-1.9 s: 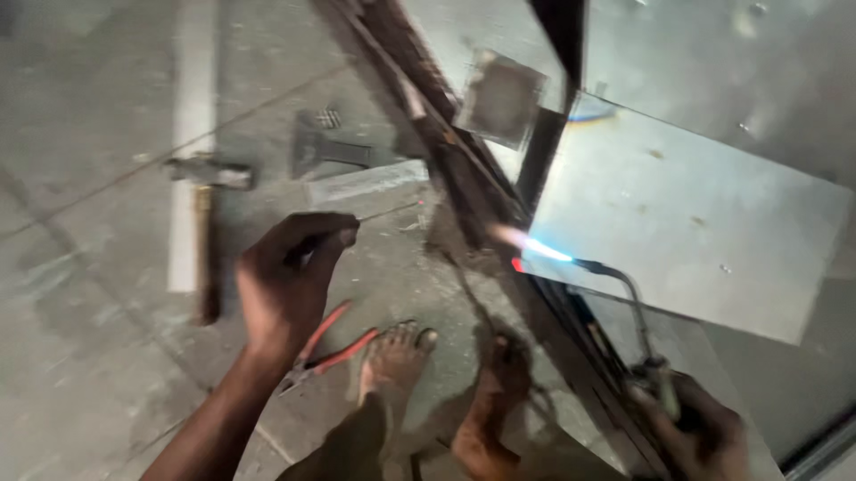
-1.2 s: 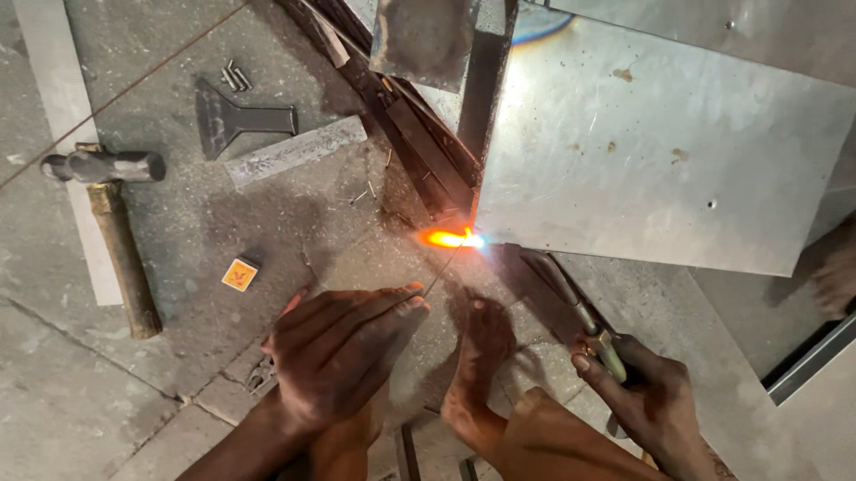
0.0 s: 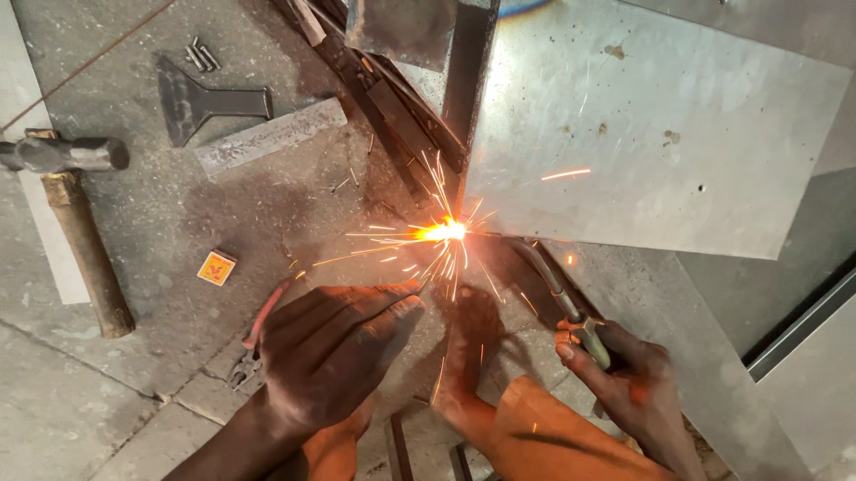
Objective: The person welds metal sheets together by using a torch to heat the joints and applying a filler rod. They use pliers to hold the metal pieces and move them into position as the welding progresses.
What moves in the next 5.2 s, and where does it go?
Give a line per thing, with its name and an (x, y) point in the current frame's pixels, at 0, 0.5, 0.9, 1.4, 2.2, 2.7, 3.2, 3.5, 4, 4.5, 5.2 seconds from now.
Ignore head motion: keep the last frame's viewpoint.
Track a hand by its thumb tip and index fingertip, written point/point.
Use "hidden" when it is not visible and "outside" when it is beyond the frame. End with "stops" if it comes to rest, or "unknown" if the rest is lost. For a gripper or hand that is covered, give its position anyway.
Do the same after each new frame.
gas welding torch: (568, 307) (567, 304) (567, 316) (560, 311) (777, 312) (759, 365) (802, 374) (761, 382) (711, 370) (701, 360) (625, 378)
rectangular sheet metal tray: (647, 131) (647, 131) (647, 131) (647, 131) (647, 131) (531, 95) (603, 107) (632, 78) (676, 147) stops
short thin filler rod: (432, 269) (432, 267) (415, 264) (408, 263) hidden hidden hidden hidden hidden hidden (521, 290)
left hand: (408, 315)/(406, 303) (408, 319)/(407, 297) (389, 316)/(381, 296) (368, 311)/(367, 298) (387, 286)/(390, 271) (444, 202)/(432, 182) (676, 123)/(655, 82) (653, 164)/(652, 120) (306, 165)/(302, 154) (337, 192)/(342, 180) (473, 287)/(483, 273)
right hand: (566, 349)/(568, 332) (561, 343)/(567, 331) (564, 354)/(568, 335) (559, 349)/(565, 329) (731, 335)/(731, 333) (732, 393)/(725, 379) (762, 392)/(742, 394) (726, 406)/(713, 412) (667, 384)/(663, 390) (670, 391)/(670, 404) (617, 419)/(624, 409)

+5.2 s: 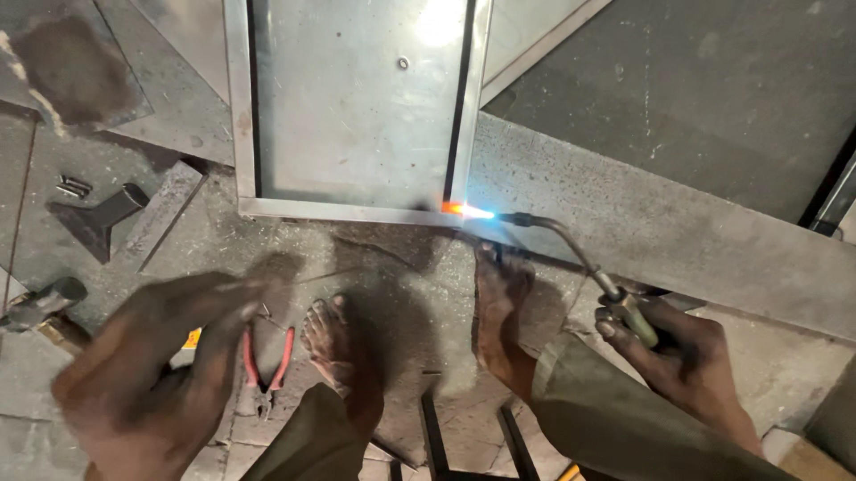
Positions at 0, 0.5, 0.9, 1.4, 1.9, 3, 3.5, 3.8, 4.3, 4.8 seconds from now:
gas welding torch: (606, 283) (590, 282) (588, 280) (586, 280) (588, 277) (591, 273) stops
short thin filler rod: (314, 278) (437, 212) (439, 210) (435, 210) (431, 209) hidden hidden hidden hidden hidden
left hand: (239, 304)/(234, 289) (423, 214)/(412, 192) (413, 211)/(407, 176) (416, 211)/(412, 188) (414, 202)/(410, 163) (402, 214)/(401, 202) (406, 211)/(404, 203) (406, 211)/(410, 196) (399, 210)/(408, 197) (409, 212)/(405, 202)
right hand: (606, 332)/(618, 316) (596, 328)/(608, 310) (595, 329)/(603, 305) (594, 326)/(598, 306) (595, 325)/(601, 310) (595, 320)/(598, 303) stops

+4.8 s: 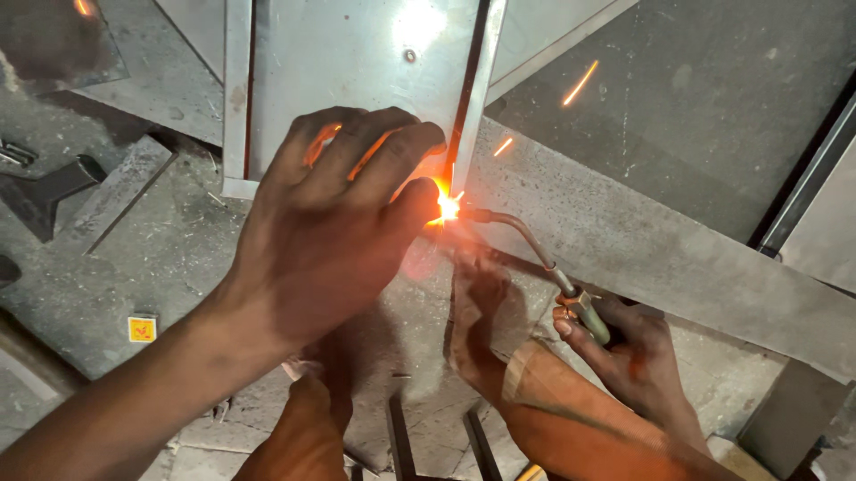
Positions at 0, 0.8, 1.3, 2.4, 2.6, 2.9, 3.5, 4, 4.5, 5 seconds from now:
gas welding torch: (562, 279) (566, 280) (565, 282) (558, 288) (555, 286) (590, 280) (528, 293) (515, 296) stops
short thin filler rod: hidden hidden hidden (401, 269) (388, 266) (387, 279) (366, 280) (371, 276) stops
left hand: (407, 207)/(405, 197) (400, 200)/(404, 194) (417, 205)/(423, 189) (362, 310)/(361, 295) (365, 303)/(366, 290) (353, 316)/(358, 296) (365, 313)/(361, 318) (375, 324)/(367, 311) (376, 329)/(369, 307) (372, 318)/(369, 306)
right hand: (563, 328)/(571, 309) (567, 325)/(572, 308) (566, 327)/(570, 309) (563, 332)/(568, 312) (561, 334)/(565, 316) (583, 324)/(588, 307) (537, 335)/(542, 318) (521, 331)/(529, 304) (523, 326)/(533, 298) (518, 339)/(532, 308)

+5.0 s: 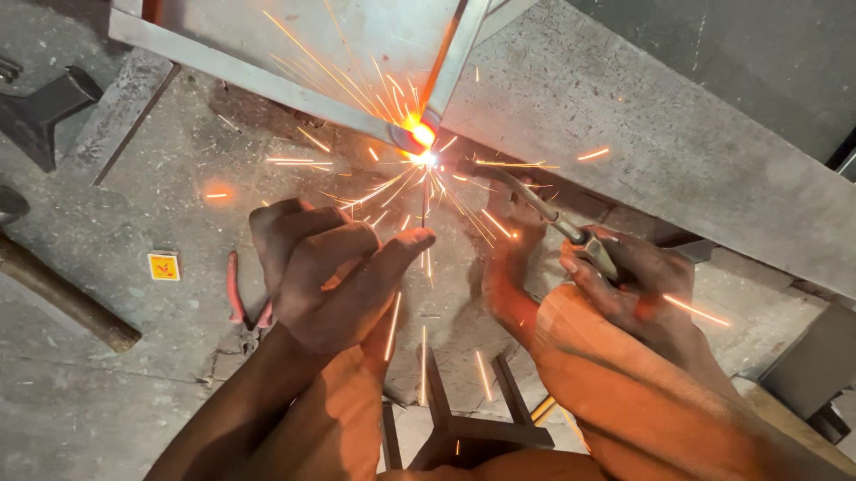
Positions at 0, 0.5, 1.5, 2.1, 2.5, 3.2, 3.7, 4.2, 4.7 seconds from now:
gas welding torch: (568, 228) (568, 227) (572, 225) (684, 172) (729, 133) (692, 154) (707, 155) (686, 149) (855, 103)
left hand: (419, 251)/(420, 235) (417, 244)/(416, 224) (404, 234)/(415, 223) (275, 207)/(259, 189) outside (351, 226)/(333, 217) (347, 220)/(318, 210) (356, 235)/(332, 219) (346, 225)/(325, 201)
right hand: (570, 277)/(587, 243) (571, 264)/(585, 238) (575, 264)/(588, 239) (655, 220)/(666, 213) (671, 184)/(685, 172) (660, 215)/(664, 203) (671, 217)/(681, 206) (652, 218)/(663, 205) (767, 175)/(761, 187)

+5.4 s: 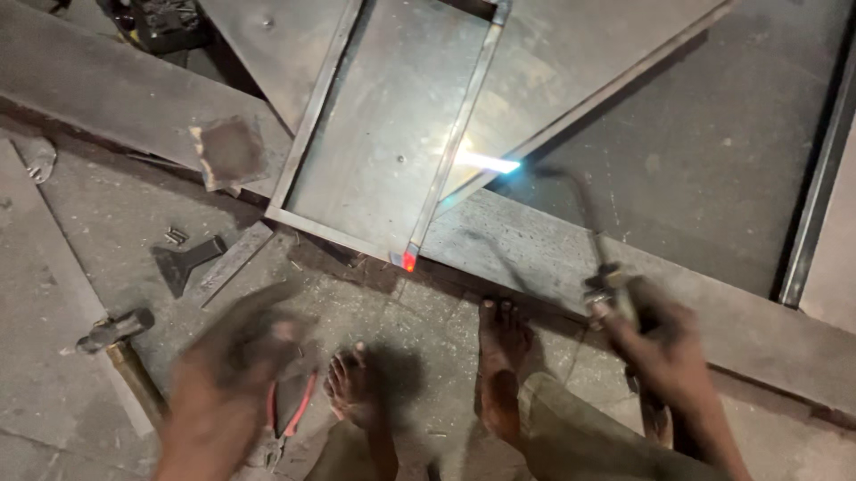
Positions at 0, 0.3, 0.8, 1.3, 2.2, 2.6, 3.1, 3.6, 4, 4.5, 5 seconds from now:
gas welding torch: (602, 257) (490, 271) (449, 288) (446, 284) (567, 220) (595, 248) (539, 333) (535, 338) (528, 336) (538, 325) (531, 319)
long thin filler rod: hidden (335, 238) (304, 295) (298, 303) (173, 254) (93, 223) (273, 418) (284, 408) stops
left hand: (286, 330)/(288, 286) (311, 365)/(305, 355) (307, 368)/(300, 366) (306, 366)/(300, 368) (367, 340)/(342, 340) (102, 251)/(135, 260) (306, 406)/(318, 381) (322, 388)/(331, 365) (327, 379)/(328, 366) (323, 376)/(330, 361) (330, 374)/(328, 361)
right hand: (597, 311)/(600, 294) (509, 325)/(513, 313) (472, 340)/(478, 327) (469, 336)/(477, 321) (559, 279)/(572, 272) (588, 301)/(595, 292) (557, 379)/(558, 358) (555, 382)/(549, 360) (543, 379)/(538, 359) (553, 383)/(547, 350) (542, 372)/(546, 347)

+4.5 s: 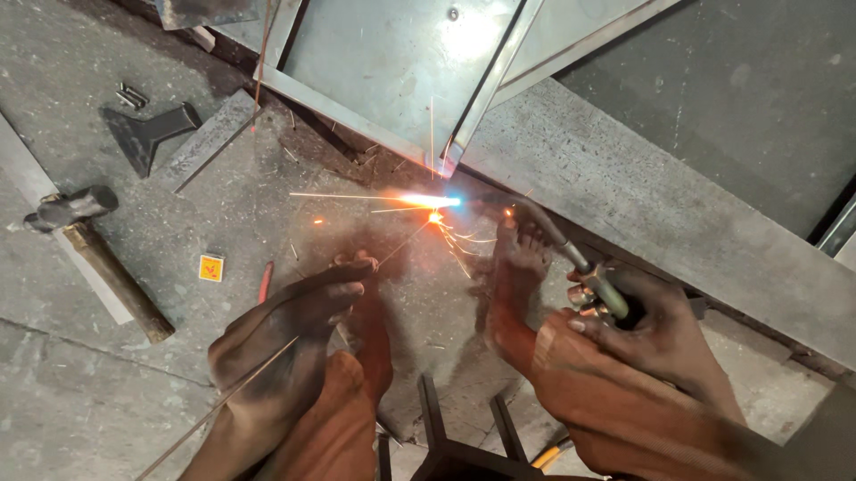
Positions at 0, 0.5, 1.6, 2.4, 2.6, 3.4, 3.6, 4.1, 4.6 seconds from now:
gas welding torch: (575, 257) (564, 248) (555, 242) (550, 244) (550, 247) (548, 245) stops
right hand: (582, 321)/(580, 285) (566, 305)/(574, 279) (553, 302)/(568, 267) (551, 300)/(561, 270) (550, 303)/(564, 267) (550, 305)/(559, 266) (550, 304)/(559, 272) stops

